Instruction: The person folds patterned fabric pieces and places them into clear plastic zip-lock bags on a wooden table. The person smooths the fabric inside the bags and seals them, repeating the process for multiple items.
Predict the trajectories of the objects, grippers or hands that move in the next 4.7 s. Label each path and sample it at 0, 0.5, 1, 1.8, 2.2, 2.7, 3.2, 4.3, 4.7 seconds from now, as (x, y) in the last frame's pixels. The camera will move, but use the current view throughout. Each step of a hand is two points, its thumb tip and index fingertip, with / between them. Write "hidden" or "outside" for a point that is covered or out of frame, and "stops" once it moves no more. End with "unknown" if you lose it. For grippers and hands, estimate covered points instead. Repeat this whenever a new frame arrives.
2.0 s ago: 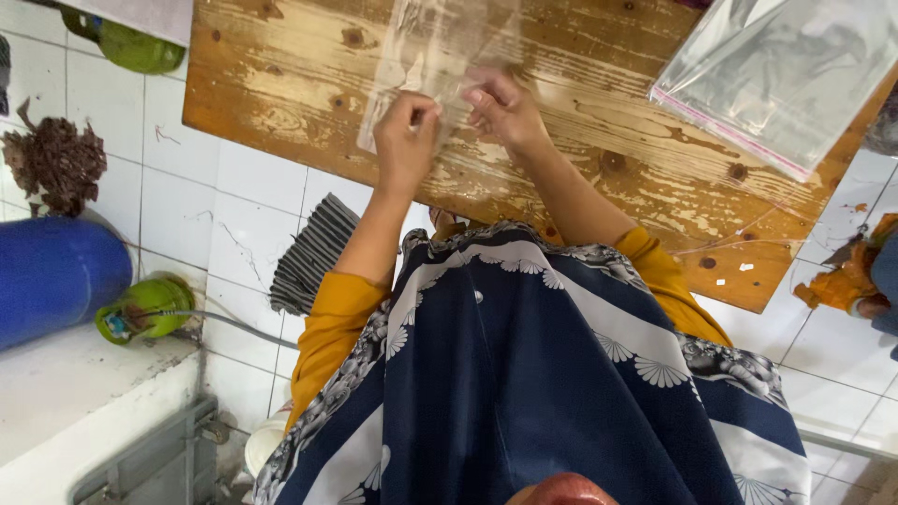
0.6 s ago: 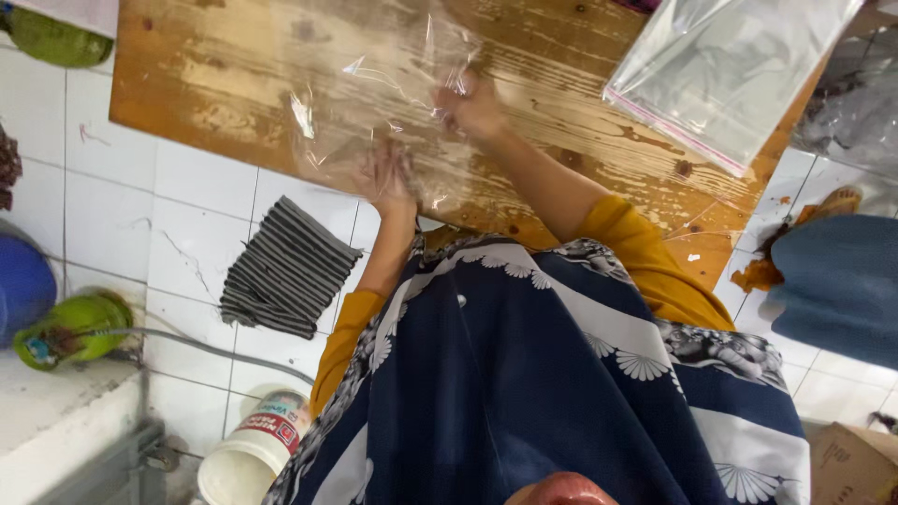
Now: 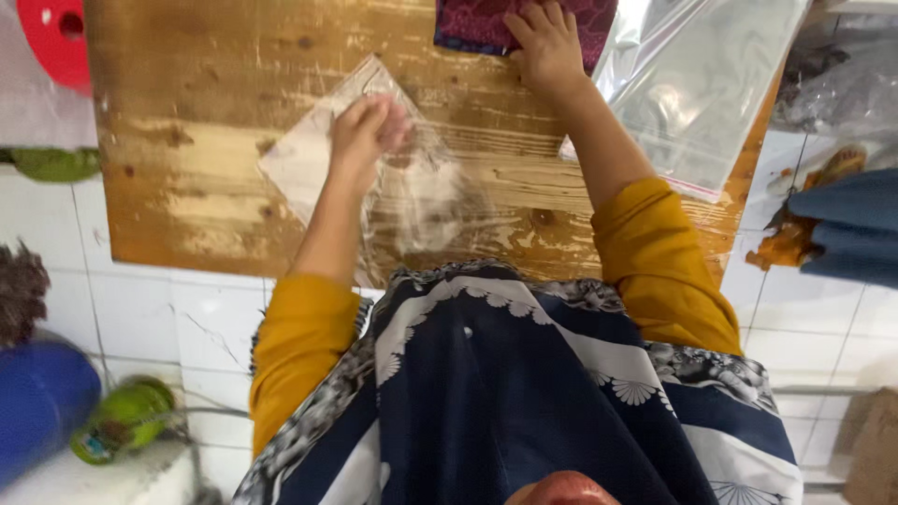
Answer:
clear plastic bag: (382, 171) (407, 59) (407, 59) (407, 59) (407, 59) (407, 59) (385, 118) (349, 194) (344, 213)
folded maroon patterned fabric: (512, 20) outside outside (508, 14) (521, 5) (519, 30) hidden (481, 218) (471, 211)
left hand: (382, 104)/(391, 99) outside/(458, 13) (442, 87)/(435, 54) outside outside outside (417, 235)/(409, 214) (391, 207)/(405, 193) (472, 200)/(480, 182)
right hand: (519, 57)/(512, 23) outside (510, 107)/(494, 94) outside outside outside unknown

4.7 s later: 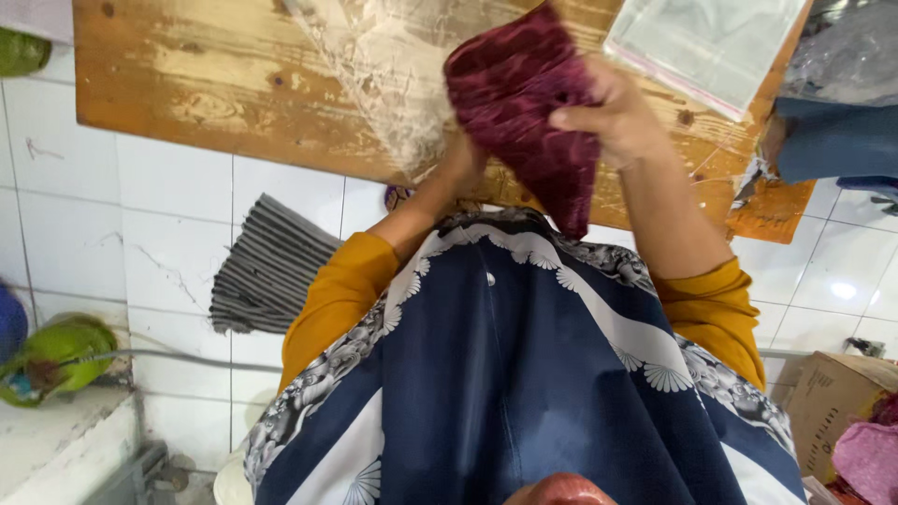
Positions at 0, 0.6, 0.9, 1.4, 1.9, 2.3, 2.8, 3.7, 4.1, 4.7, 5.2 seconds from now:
clear plastic bag: (393, 70) (391, 71) (405, 62) (395, 48) (381, 21) (385, 29) (377, 25) (392, 13) (385, 21) (389, 27) (385, 19)
folded maroon patterned fabric: (530, 109) (551, 91) (618, 79) (613, 93) (599, 86) (565, 84) (465, 142) (471, 119) (463, 121) (449, 87) (450, 73)
left hand: (495, 120)/(506, 100) (464, 112)/(472, 91) (427, 136)/(422, 125) (415, 127)/(419, 108) (390, 85)/(397, 72) (408, 95)/(413, 71) (421, 104)/(420, 67) (402, 120)/(443, 90) (404, 126)/(437, 94) (397, 113)/(361, 77) (405, 119)/(399, 88)
right hand: (555, 119)/(544, 66) (575, 94)/(578, 54) (641, 84)/(658, 31) (636, 91)/(642, 41) (624, 81)/(630, 26) (592, 85)/(596, 38) (454, 113)/(445, 94) (458, 71)/(457, 50) (443, 94)/(446, 45) (454, 106)/(455, 83) (401, 110)/(382, 71)

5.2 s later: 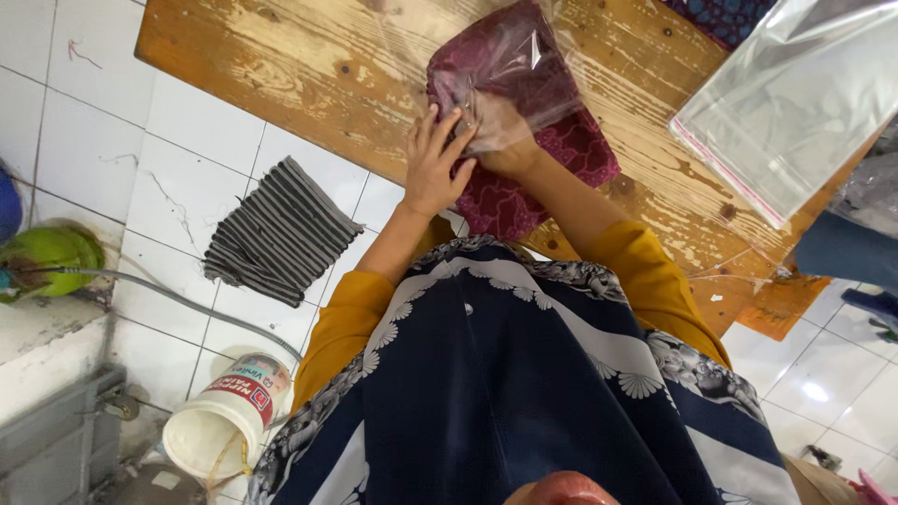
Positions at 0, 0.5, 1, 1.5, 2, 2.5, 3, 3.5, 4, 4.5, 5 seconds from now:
clear plastic bag: (477, 59) (474, 55) (478, 61) (491, 66) (503, 96) (522, 120) (538, 230) (544, 256) (548, 238) (494, 157) (490, 153)
folded maroon patterned fabric: (519, 123) (511, 111) (503, 111) (508, 121) (508, 157) (529, 179) (536, 278) (541, 290) (547, 245) (497, 161) (492, 156)
left hand: (467, 157)/(472, 128) (426, 122)/(415, 97) (421, 121)/(408, 115) (441, 121)/(429, 115) (451, 170)/(433, 156) (445, 162)/(464, 165) (445, 257)/(466, 256) (433, 263)/(462, 254) (416, 221)/(442, 245) (440, 217)/(435, 218) (484, 237)/(474, 214)
right hand: (461, 142)/(455, 102) (458, 111)/(456, 71) (536, 133)/(545, 132) (567, 78)/(569, 68) (563, 142)/(557, 141) (601, 151)/(577, 154) (629, 262)/(604, 252) (642, 265)/(607, 257) (671, 216)/(654, 217) (601, 193)/(602, 195) (589, 205)/(597, 200)

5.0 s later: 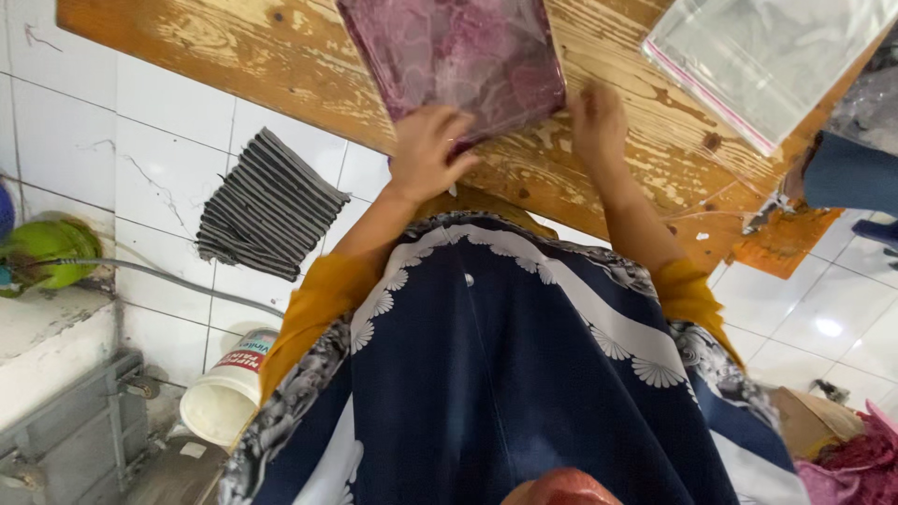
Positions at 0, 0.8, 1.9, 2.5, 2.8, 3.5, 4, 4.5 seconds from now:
clear plastic bag: (452, 53) (497, 22) (509, 84) (532, 76) (491, 59) (465, 34) outside (473, 23)
folded maroon patterned fabric: (455, 56) (497, 29) (513, 87) (534, 84) (491, 63) (464, 39) (472, 5) (470, 15)
left hand: (457, 150)/(443, 124) (314, 22)/(327, 30) (413, 109)/(401, 91) (449, 88)/(413, 45) (478, 132)/(468, 94) (488, 106)/(487, 93) (475, 110)/(469, 78) (399, 70)/(388, 45)
right hand: (567, 110)/(575, 104) outside (490, 123)/(510, 87) (629, 46)/(610, 32) (602, 67)/(588, 62) (455, 90)/(459, 50) outside (395, 18)/outside

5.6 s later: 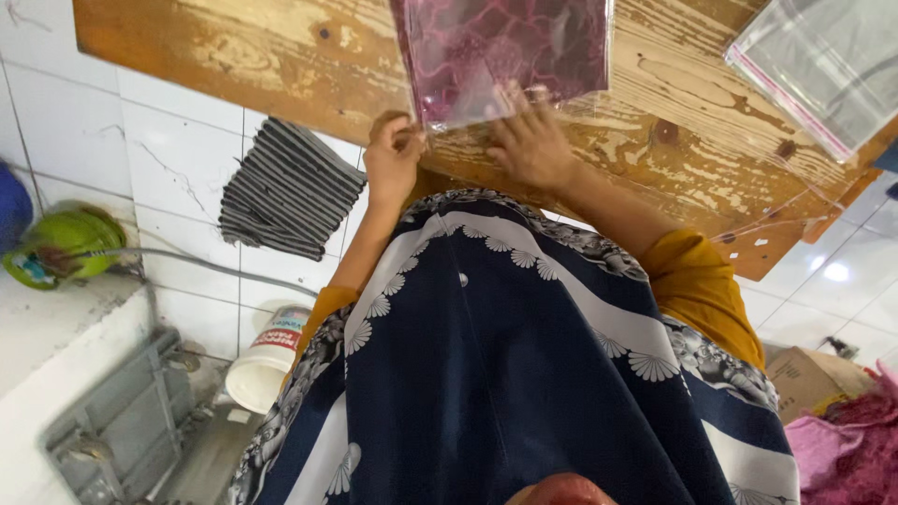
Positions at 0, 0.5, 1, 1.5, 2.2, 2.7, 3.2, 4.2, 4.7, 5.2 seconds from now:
clear plastic bag: (505, 49) (488, 59) (487, 61) (480, 59) (474, 50) (463, 77) (462, 79) (454, 78) (443, 74) (461, 64)
folded maroon patterned fabric: (505, 46) (488, 55) (486, 57) (480, 56) (474, 47) (462, 74) (462, 76) (455, 75) (444, 70) (461, 60)
left hand: (417, 129)/(406, 115) (401, 126)/(401, 113) (400, 128)/(398, 110) (395, 124)/(390, 111) (391, 118)/(385, 106) (388, 134)/(383, 120) (394, 135)/(386, 118) (379, 129)/(370, 119) (413, 155)/(408, 140) (404, 153)/(405, 143)
right hand: (485, 154)/(482, 110) (416, 140)/(414, 135) (425, 157)/(425, 155) (406, 150)/(403, 138) (431, 131)/(431, 126) (397, 152)/(401, 147) (413, 148)/(418, 145) (703, 134)/(707, 140) (768, 174)/(781, 154) (553, 129)/(545, 113)

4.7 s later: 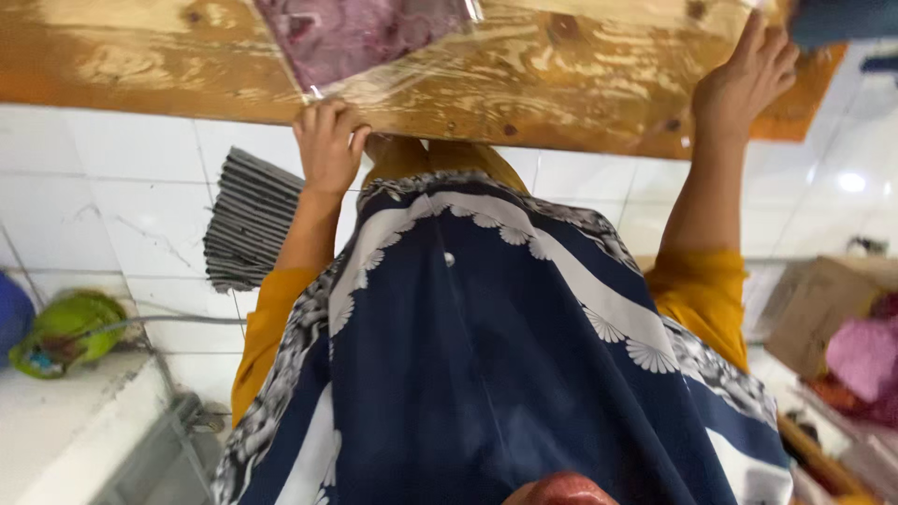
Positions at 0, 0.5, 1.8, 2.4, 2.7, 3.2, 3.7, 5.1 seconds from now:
clear plastic bag: (368, 35) (383, 22) (384, 13) (387, 17) (382, 18) outside outside outside
folded maroon patterned fabric: (368, 31) (382, 18) (384, 13) (387, 17) (382, 18) outside outside outside
left hand: (364, 129)/(354, 114) (355, 130)/(353, 119) (342, 110)/(340, 100) (334, 107)/(325, 99) (308, 112)/(294, 85) (371, 125)/(355, 81) (296, 117)/(251, 84) outside
right hand: (714, 53)/(719, 29) (493, 68)/(480, 55) (488, 38)/(483, 32) (482, 33)/(490, 31) (491, 34)/(482, 24) (441, 94)/(429, 33) outside outside

